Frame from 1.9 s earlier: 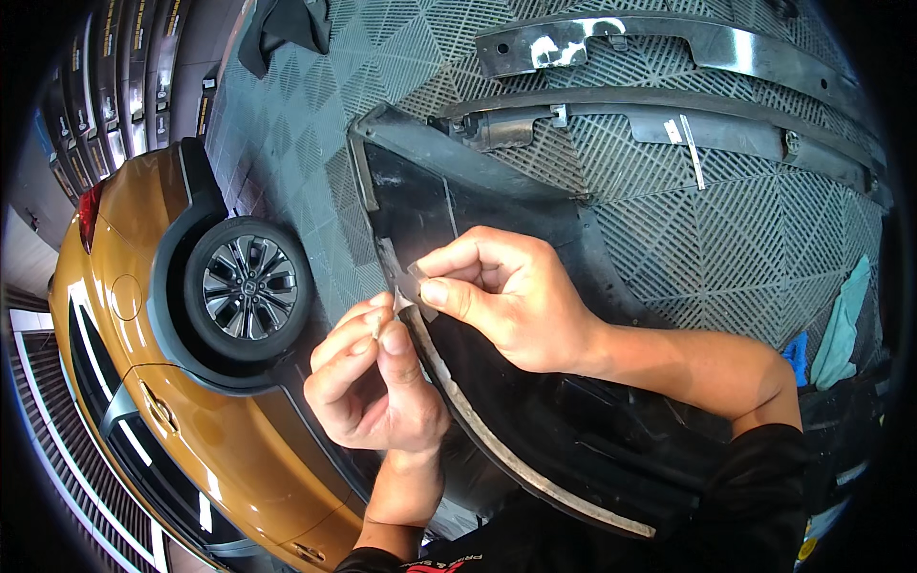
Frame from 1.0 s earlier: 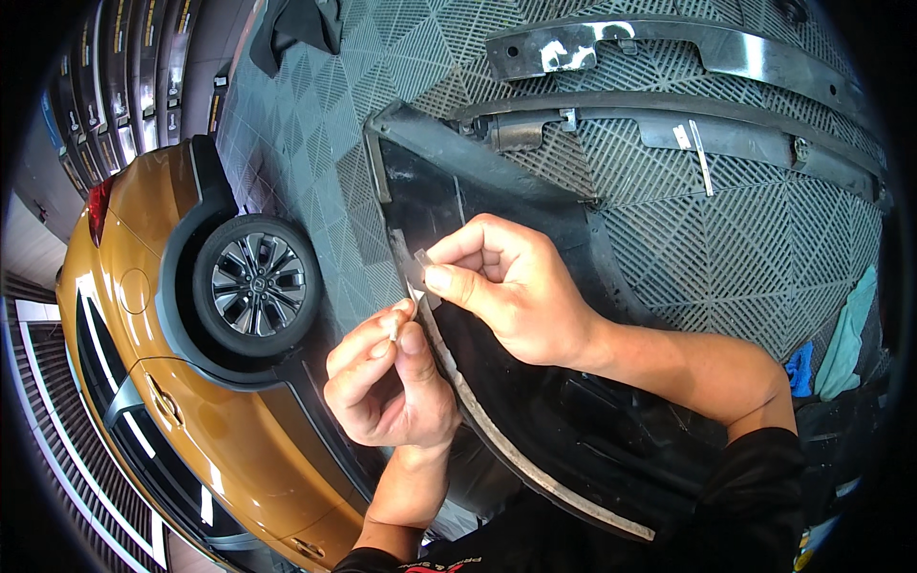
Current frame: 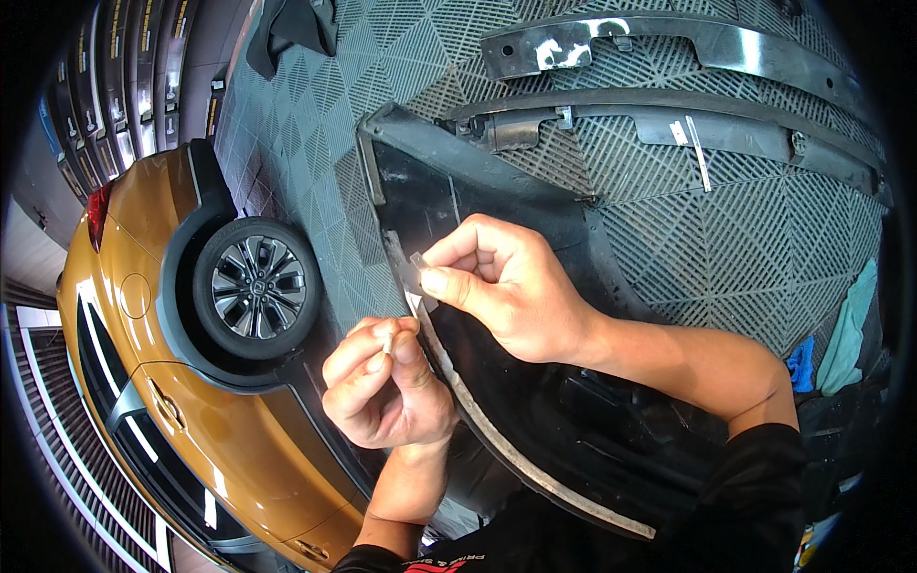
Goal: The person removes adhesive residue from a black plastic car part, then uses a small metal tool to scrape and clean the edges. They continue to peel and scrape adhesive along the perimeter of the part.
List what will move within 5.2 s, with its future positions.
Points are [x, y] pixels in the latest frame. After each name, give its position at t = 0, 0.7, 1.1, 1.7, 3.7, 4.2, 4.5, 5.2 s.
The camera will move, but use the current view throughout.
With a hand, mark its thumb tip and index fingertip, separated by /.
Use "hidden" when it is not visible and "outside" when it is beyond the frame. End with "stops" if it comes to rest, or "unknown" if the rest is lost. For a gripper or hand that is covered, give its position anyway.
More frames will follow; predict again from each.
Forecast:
small metal razor blade: [414, 275] [419, 285] [420, 291] [425, 301] [432, 321] [434, 315] [435, 303] [443, 321]
peeled piece of whitish adhesive tape: [387, 338] [386, 339] [384, 338] [382, 345] [409, 392] [414, 382] [423, 381] [418, 390]
left hand: [406, 345]/[376, 359] [409, 341]/[376, 360] [408, 341]/[372, 360] [406, 348]/[371, 363] [423, 398]/[397, 406] [433, 378]/[402, 398] [439, 383]/[408, 394] [433, 395]/[408, 403]
right hand: [428, 277]/[428, 271] [435, 291]/[436, 288] [434, 298]/[433, 288] [437, 307]/[435, 301] [441, 324]/[438, 314] [446, 317]/[440, 310] [447, 307]/[444, 297] [453, 325]/[450, 317]

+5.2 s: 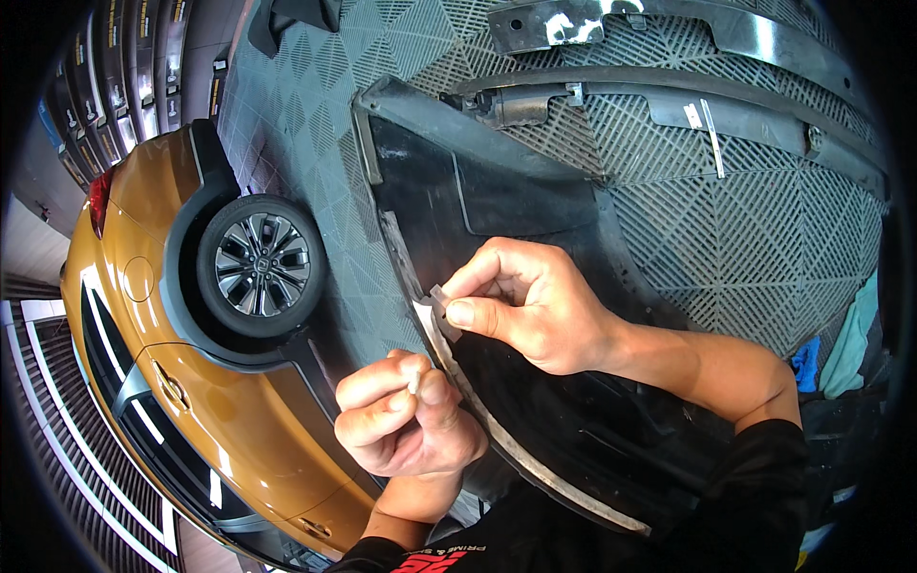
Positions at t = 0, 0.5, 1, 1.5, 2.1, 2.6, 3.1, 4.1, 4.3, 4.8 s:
small metal razor blade: [443, 307] [445, 301] [444, 293] [440, 294] [430, 286] [431, 299] [440, 312] [430, 310] stops
peeled piece of whitish adhesive tape: [414, 381] [390, 420] [389, 250] [417, 297] [411, 304] [412, 311] [412, 312] [413, 330] [413, 337] [416, 347]
left hand: [429, 386]/[403, 394] [406, 414]/[385, 424] [391, 266]/[381, 207] [414, 317]/[374, 318] [400, 331]/[387, 322] [403, 327]/[402, 324] [399, 324]/[402, 323] [396, 353]/[402, 347] [394, 358]/[404, 354] [402, 372]/[407, 371]
right hand: [453, 311]/[450, 302] [457, 304]/[447, 283] [455, 297]/[449, 279] [452, 290]/[448, 282] [446, 284]/[436, 271] [443, 297]/[432, 283] [452, 313]/[443, 300] [445, 307]/[431, 294] [446, 317]/[433, 306] [447, 307]/[430, 293]

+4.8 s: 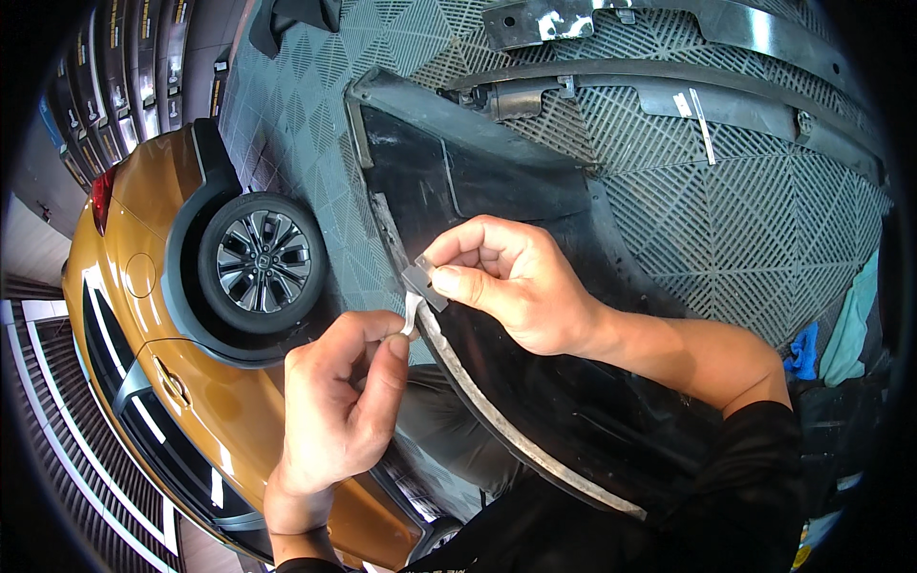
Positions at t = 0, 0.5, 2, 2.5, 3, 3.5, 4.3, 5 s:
small metal razor blade: [423, 282] [419, 297] [456, 266] [578, 190] hidden hidden hidden hidden
left hand: [396, 339]/[401, 340] [397, 352]/[403, 345] [401, 344]/[393, 372] [395, 308]/[402, 335] [449, 201]/[446, 250] [387, 404]/[406, 404] [350, 548]/[355, 553] outside
right hand: [439, 275]/[424, 264] [436, 294]/[425, 282] [469, 261]/[453, 243] [589, 191]/[576, 152] unknown

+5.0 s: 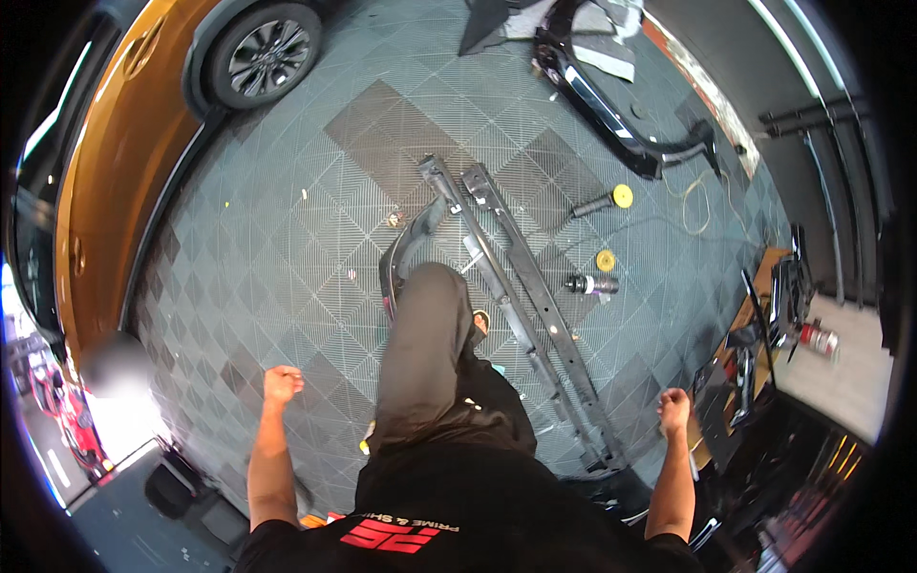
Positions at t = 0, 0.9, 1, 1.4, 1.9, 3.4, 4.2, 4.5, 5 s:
small metal razor blade: hidden hidden hidden hidden [413, 243] [403, 224] stops
left hand: [290, 373]/[298, 374] [401, 312]/[401, 328] [423, 314]/[421, 319] [472, 299]/[473, 297] [450, 291]/[435, 283] [399, 234]/[392, 227] stops
right hand: [662, 395]/[663, 394] [677, 211]/[679, 211] [653, 183]/[654, 183] [512, 169]/[509, 167] [414, 245]/[411, 242] [405, 227]/[406, 220] stops

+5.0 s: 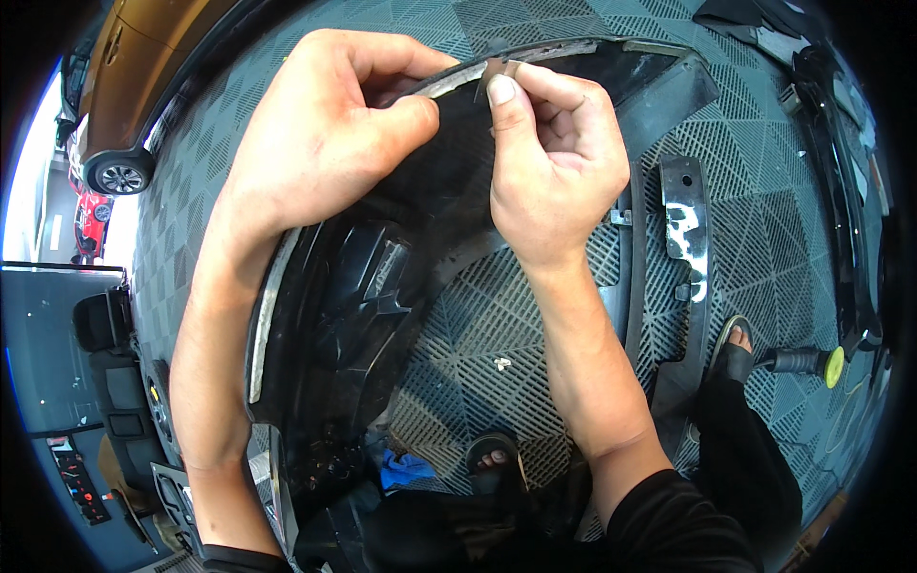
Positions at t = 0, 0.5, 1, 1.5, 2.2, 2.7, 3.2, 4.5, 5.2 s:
left hand: [424, 104]/[457, 83] [419, 112]/[419, 103] [410, 111]/[422, 97] [401, 76]/[448, 82] [409, 12]/[456, 89] [424, 5]/[466, 86] [419, 17]/[459, 80] [440, 17]/[459, 86] [451, 21]/[464, 97]
right hand: [499, 86]/[517, 73] [496, 85]/[514, 78] [489, 89]/[508, 80] [486, 92]/[502, 86] [492, 90]/[513, 79] stops

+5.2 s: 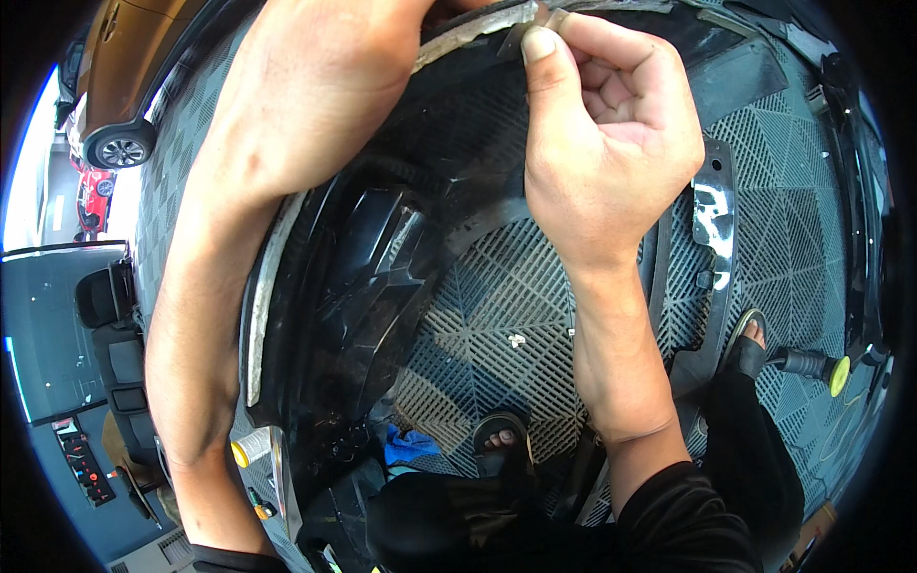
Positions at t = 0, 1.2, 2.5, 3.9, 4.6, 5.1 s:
small metal razor blade: [530, 27] [503, 38] [493, 43] hidden [645, 36] outside
left hand: outside/[512, 34] outside/[505, 17] outside/[473, 12] outside [519, 22]/[532, 25] [530, 11]/[545, 15]
right hand: [541, 34]/[565, 25] [513, 32]/[536, 28] [509, 28]/[521, 37] [507, 57]/[502, 64] [651, 52]/[660, 17] outside

